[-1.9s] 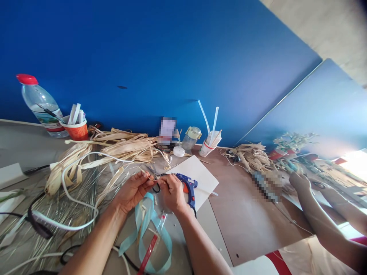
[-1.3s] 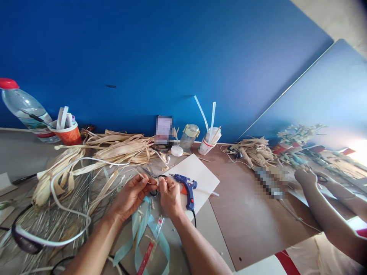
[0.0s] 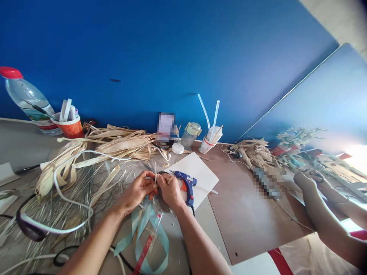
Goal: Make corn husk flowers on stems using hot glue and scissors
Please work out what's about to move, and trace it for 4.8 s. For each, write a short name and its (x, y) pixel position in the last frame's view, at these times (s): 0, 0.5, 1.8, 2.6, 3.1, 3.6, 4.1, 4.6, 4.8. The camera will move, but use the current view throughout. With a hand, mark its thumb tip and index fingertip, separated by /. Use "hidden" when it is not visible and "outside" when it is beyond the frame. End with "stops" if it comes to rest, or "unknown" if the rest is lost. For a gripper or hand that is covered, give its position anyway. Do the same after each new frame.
thin corn husk strip: (156, 175) (155, 173) (159, 176) (157, 174) (158, 175) (158, 174) (158, 171) (147, 163) (148, 163)
left hand: (159, 184)/(156, 179) (157, 180)/(152, 173) (158, 179)/(158, 181) (154, 174)/(153, 189) (158, 181)/(157, 181) (157, 178)/(157, 185) (153, 176)/(152, 179) (144, 170)/(142, 170) (145, 170)/(143, 169)
right hand: (158, 175)/(160, 186) (155, 180)/(151, 180) (159, 174)/(161, 180) (158, 174)/(159, 181) (159, 174)/(159, 180) (158, 175)/(159, 181) (171, 168)/(164, 170) (146, 190)/(146, 192) (142, 196)/(144, 196)

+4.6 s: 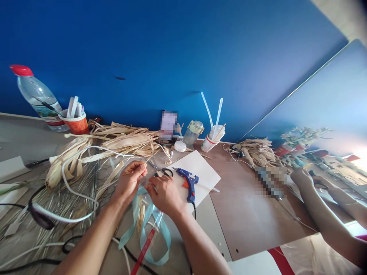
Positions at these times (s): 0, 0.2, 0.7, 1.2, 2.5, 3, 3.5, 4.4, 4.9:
thin corn husk strip: (150, 159) (152, 159) (160, 166) (166, 169) (162, 170) stops
left hand: (147, 166)/(145, 165) (149, 166)/(146, 165) (156, 171)/(156, 173) (162, 178)/(161, 181) (162, 177)/(158, 188) (159, 172)/(154, 183) (158, 170)/(159, 178) (154, 171)/(153, 177) (156, 172)/(156, 175)
right hand: (149, 185)/(149, 187) (145, 191)/(147, 191) (161, 170)/(157, 174) (167, 168)/(165, 174) (163, 170)/(164, 179) (159, 172)/(156, 172) (163, 170)/(164, 177) (162, 170)/(163, 178) (163, 170)/(162, 174)

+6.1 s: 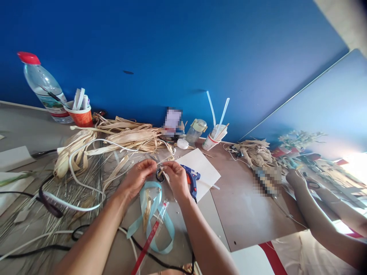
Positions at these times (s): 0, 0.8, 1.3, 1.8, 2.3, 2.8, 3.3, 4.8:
black-handled scissors: (160, 167) (160, 167) (162, 169) (168, 166) (169, 168) (165, 179) (166, 177) (168, 169)
thin corn husk strip: (161, 162) (155, 154) (155, 154) (150, 151) (152, 153) (150, 153) (148, 150) (145, 151)
left hand: (158, 166)/(156, 168) (155, 161)/(152, 163) (151, 160)/(149, 161) (151, 158)/(148, 160) (149, 158)/(147, 159) stops
right hand: (165, 167)/(162, 165) (161, 177)/(162, 171) (166, 176)/(166, 171) (168, 167)/(165, 168) (165, 171)/(163, 168) (164, 185)/(156, 174) (165, 184)/(158, 175) (169, 177)/(163, 171)

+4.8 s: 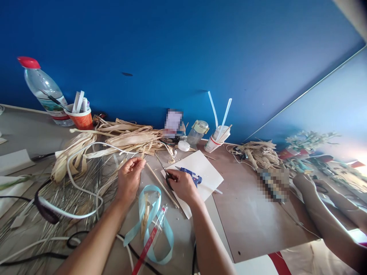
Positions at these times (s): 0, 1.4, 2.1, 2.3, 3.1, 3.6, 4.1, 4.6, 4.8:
thin corn husk strip: (143, 154) (159, 167) (161, 168) (161, 169) (160, 167) (156, 166) (153, 161) (149, 159) (149, 159)
wooden stick: (162, 186) (162, 186) (162, 186) (162, 186) (162, 186) (162, 186) (151, 184) stops
left hand: (145, 160)/(144, 161) (161, 171)/(161, 173) (162, 170)/(157, 165) (164, 172)/(162, 170) (161, 172)/(160, 177) (156, 168)/(154, 169) (154, 165)/(153, 168) (150, 163)/(149, 165) (150, 163)/(149, 166)
right hand: (168, 180)/(162, 174) (162, 170)/(159, 170) (165, 169)/(163, 173) (166, 169)/(162, 172) (175, 163)/(176, 167) (167, 166)/(165, 169) (154, 187)/(153, 186) (155, 185)/(154, 186) (152, 188)/(153, 187)

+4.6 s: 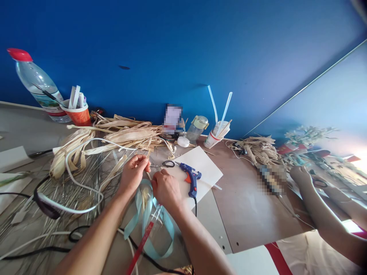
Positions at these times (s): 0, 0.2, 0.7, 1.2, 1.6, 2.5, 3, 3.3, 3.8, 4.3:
thin corn husk strip: (149, 154) (149, 155) (149, 155) (159, 164) (160, 166) (160, 164) (160, 167) (161, 169) (160, 174) (152, 161)
wooden stick: (150, 178) (148, 179) (162, 162) (160, 163) (160, 166) (171, 164) (160, 168) (163, 170) (163, 177) (166, 176)
left hand: (149, 159)/(149, 161) (150, 159)/(149, 161) (150, 159)/(149, 161) (162, 169)/(161, 173) (163, 169)/(162, 174) (159, 167)/(158, 171) (164, 170)/(160, 177) (164, 173)/(163, 177) (161, 171)/(160, 176) (151, 163)/(152, 165)
right hand: (155, 181)/(154, 181) (153, 183)/(153, 183) (172, 171)/(166, 166) (165, 170)/(160, 177) (164, 167)/(162, 178) (175, 162)/(171, 175) (164, 167)/(164, 180) (165, 168)/(172, 185) (162, 174)/(175, 189) (168, 172)/(169, 191)

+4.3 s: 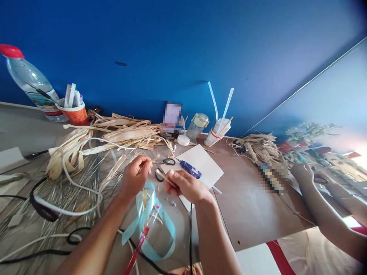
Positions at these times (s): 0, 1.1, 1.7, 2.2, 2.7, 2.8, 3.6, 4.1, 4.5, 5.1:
thin corn husk strip: (151, 161) (160, 168) (161, 168) (160, 164) (160, 168) (160, 168) (148, 154) (150, 154) (151, 153) (160, 163)
wooden stick: (165, 176) (164, 173) (162, 176) (167, 167) (161, 173) (161, 173) (173, 159) (162, 200) stops
left hand: (150, 163)/(151, 165) (163, 172)/(163, 177) (160, 169)/(159, 174) (159, 165)/(157, 172) (162, 171)/(162, 176) (161, 171)/(162, 176) (148, 158)/(148, 162) (149, 158)/(149, 162) (151, 159)/(150, 164) (157, 164)/(156, 162)
right hand: (168, 172)/(169, 192) (162, 166)/(169, 186) (166, 168)/(172, 187) (168, 161)/(164, 175) (163, 166)/(168, 186) (164, 166)/(170, 187) (172, 166)/(169, 170) (166, 171)/(160, 167) (161, 168)/(157, 165) (169, 161)/(170, 165)

